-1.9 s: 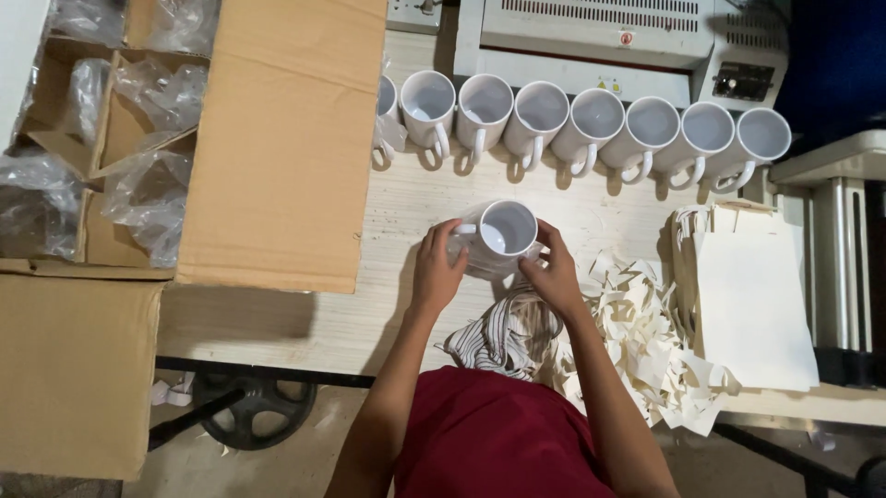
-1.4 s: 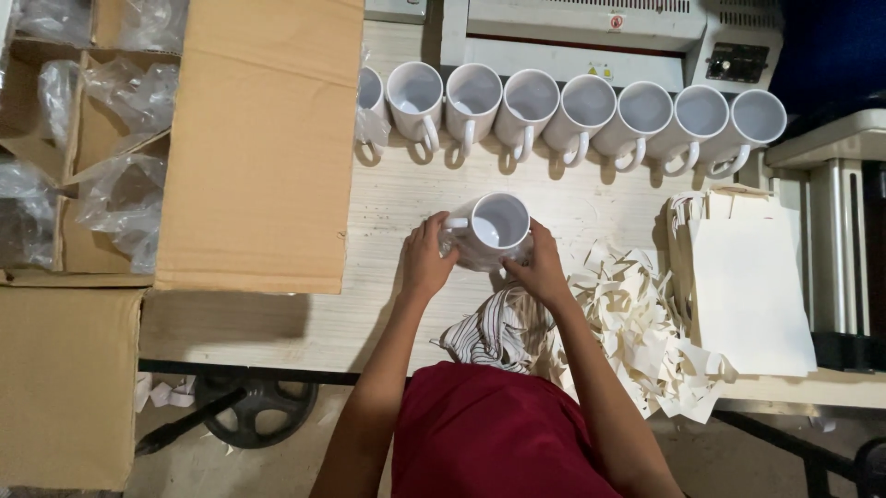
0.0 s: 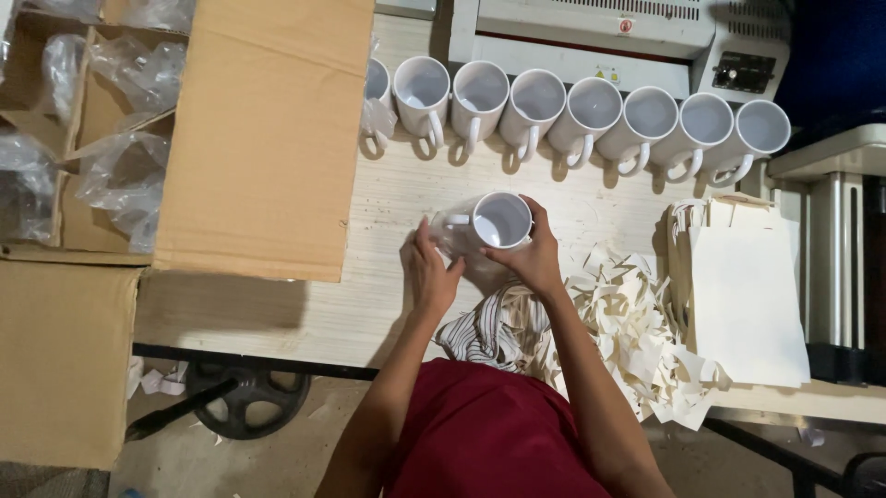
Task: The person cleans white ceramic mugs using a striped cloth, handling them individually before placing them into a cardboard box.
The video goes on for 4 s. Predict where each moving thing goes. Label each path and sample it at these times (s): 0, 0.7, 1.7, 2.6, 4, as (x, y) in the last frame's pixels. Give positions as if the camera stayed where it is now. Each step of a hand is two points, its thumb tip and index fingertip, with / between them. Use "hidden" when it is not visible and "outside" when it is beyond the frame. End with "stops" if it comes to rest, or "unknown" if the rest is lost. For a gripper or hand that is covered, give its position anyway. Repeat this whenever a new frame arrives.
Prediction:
clear plastic bag: (457, 241) (462, 243) (435, 236) (401, 244) (174, 316)
left hand: (463, 259)/(432, 223) (458, 244)/(449, 228) (403, 237)/(399, 221) (344, 249)/(357, 255) (193, 305)/(172, 305)
right hand: (483, 252)/(521, 197) (492, 251)/(531, 195) (490, 255)/(537, 201) (489, 260)/(539, 210) (501, 286)/(516, 251)

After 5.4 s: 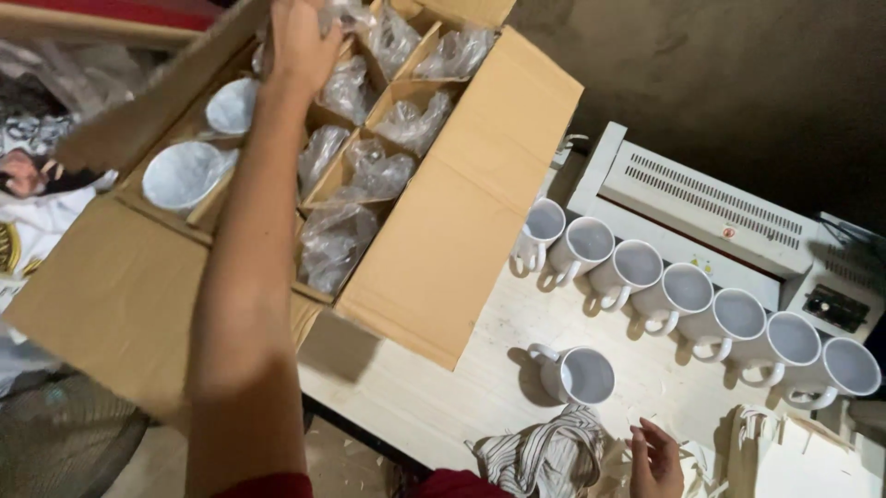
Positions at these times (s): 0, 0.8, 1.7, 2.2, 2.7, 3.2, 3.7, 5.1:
white ceramic mug: (579, 376) (579, 376) (579, 376) (579, 376) (581, 380) (587, 396) (560, 374) (588, 409)
striped cloth: (543, 454) (543, 454) (563, 464) (604, 454) (596, 446) (602, 444) (586, 446) (632, 462)
right hand: (638, 435)/(644, 425) (648, 439)/(651, 427) (580, 474)/(589, 453) (596, 475)/(635, 461) (605, 456)/(631, 435) (600, 430)/(590, 411) (590, 454)/(592, 437) (599, 475)/(614, 440)

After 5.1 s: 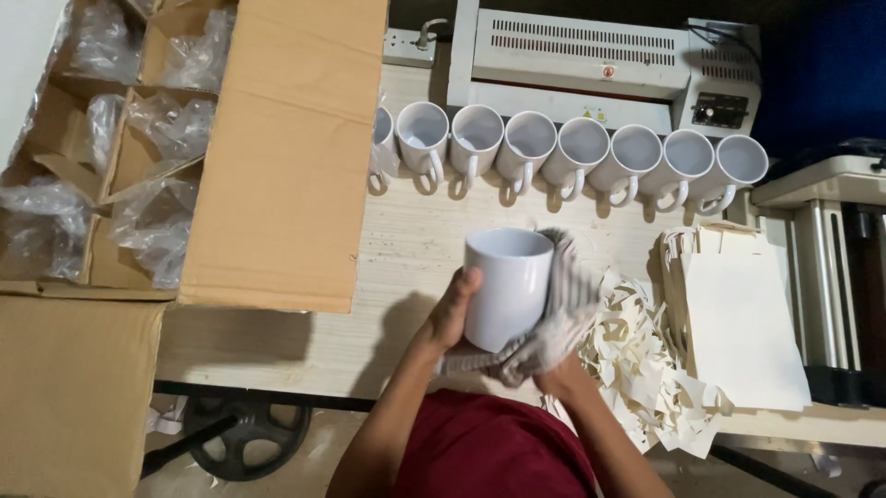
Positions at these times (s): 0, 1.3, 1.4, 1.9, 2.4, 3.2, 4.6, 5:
white ceramic mug: (505, 288) (518, 274) (519, 274) (522, 275) (519, 282) (494, 281) (513, 326) (480, 294)
striped cloth: (554, 318) (548, 315) (549, 314) (550, 315) (554, 319) (526, 311) (577, 304) (527, 297)
left hand: (465, 271)/(496, 252) (504, 266)/(482, 251) (505, 268)/(483, 254) (504, 274)/(487, 259) (504, 272)/(486, 256) (446, 248)/(485, 241) (482, 276)/(515, 284) (451, 274)/(497, 275)
right hand: (513, 342)/(522, 306) (542, 290)/(539, 275) (541, 291)/(536, 277) (543, 299)/(540, 282) (567, 307)/(542, 286) (512, 323)/(519, 289) (573, 277)/(561, 266) (511, 330)/(495, 338)

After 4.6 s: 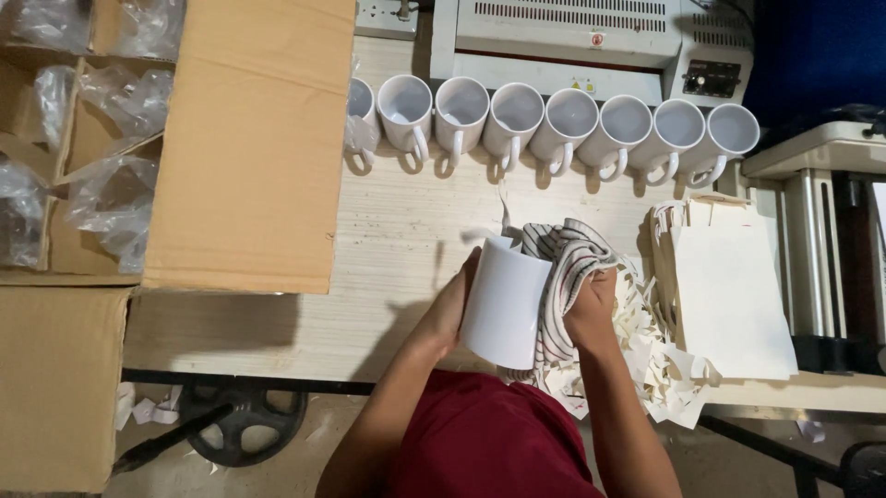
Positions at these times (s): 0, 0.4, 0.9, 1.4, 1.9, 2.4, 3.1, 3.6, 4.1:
white ceramic mug: (504, 304) (468, 273) (473, 265) (496, 270) (484, 253) (450, 246) (555, 268) (555, 285) (522, 274)
striped cloth: (568, 279) (517, 275) (510, 264) (544, 283) (527, 295) (516, 310) (578, 314) (533, 353) (566, 265)
left hand: (471, 254)/(505, 261) (438, 252)/(486, 253) (433, 244)/(493, 251) (455, 252)/(517, 263) (428, 239)/(498, 243) (391, 238)/(471, 222) (540, 294)/(501, 222) (536, 281)/(482, 217) (487, 268)/(481, 261)
right hand: (563, 252)/(551, 242) (502, 308)/(486, 317) (484, 332)/(485, 281) (525, 310)/(528, 280) (519, 316)/(521, 286) (505, 338)/(500, 301) (586, 278)/(549, 244) (562, 266)/(538, 249) (549, 276)/(552, 259)

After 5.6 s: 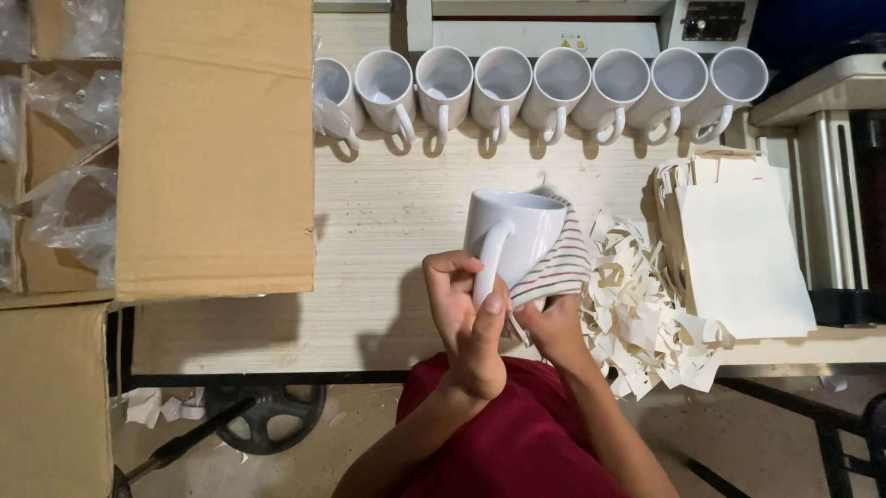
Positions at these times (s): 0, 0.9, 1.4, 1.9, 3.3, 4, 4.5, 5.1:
white ceramic mug: (512, 242) (523, 262) (533, 267) (550, 254) (503, 260) (481, 245) (489, 234) (502, 239)
striped cloth: (556, 263) (509, 340) (536, 329) (522, 320) (485, 292) (474, 274) (469, 261) (466, 258)
left hand: (497, 298)/(476, 266) (415, 250)/(436, 243) (458, 249)/(453, 235) (493, 296)/(499, 274) (460, 251)/(462, 239) (463, 247)/(451, 228) (495, 281)/(485, 260) (467, 223)/(464, 216)
right hand: (521, 292)/(538, 250) (542, 264)/(516, 258) (568, 252)/(529, 242) (560, 254)/(530, 246) (536, 246)/(521, 237) (516, 258)/(511, 246) (497, 240)/(490, 249) (525, 258)/(511, 269)

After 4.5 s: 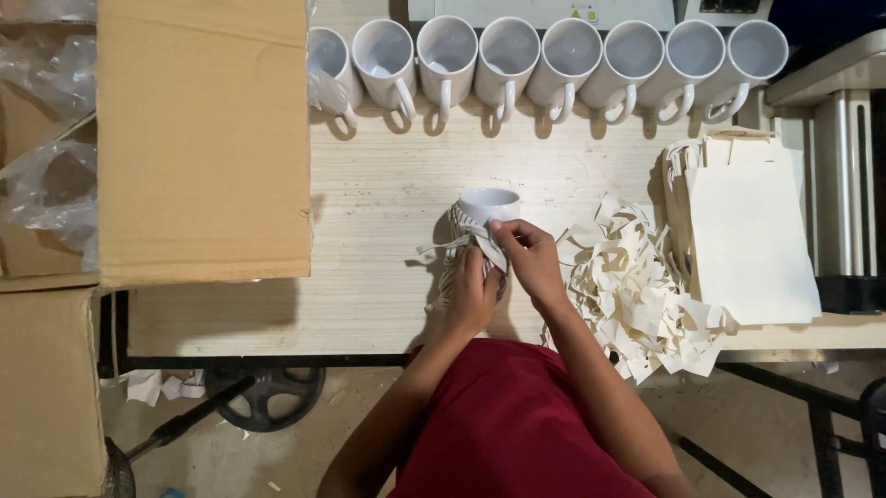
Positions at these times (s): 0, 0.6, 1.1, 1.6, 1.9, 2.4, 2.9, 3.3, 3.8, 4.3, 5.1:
white ceramic mug: (489, 219) (502, 223) (496, 253) (521, 237) (512, 235) (490, 268) (479, 239) (497, 220) (489, 236) (505, 236) (507, 236)
striped cloth: (468, 246) (464, 242) (483, 304) (484, 220) (474, 216) (449, 276) (452, 317) (428, 322) (459, 285) (460, 263) (644, 296)
left hand: (494, 267)/(485, 245) (466, 207)/(463, 199) (462, 214)/(482, 223) (523, 252)/(484, 202) (508, 223)/(473, 192) (447, 203)/(476, 209) (421, 262)/(446, 262) (414, 278)/(437, 278) (466, 272)/(457, 247) (481, 304)/(457, 247) (511, 282)/(491, 199)
right hand: (497, 226)/(490, 236) (526, 245)/(511, 256) (564, 227)/(552, 257) (584, 219)/(575, 247) (559, 236)/(549, 266) (562, 247)/(552, 278) (545, 216)/(540, 248) (543, 215)/(536, 239) (541, 228)/(536, 245) (504, 282)/(496, 282) (579, 307)/(563, 299)

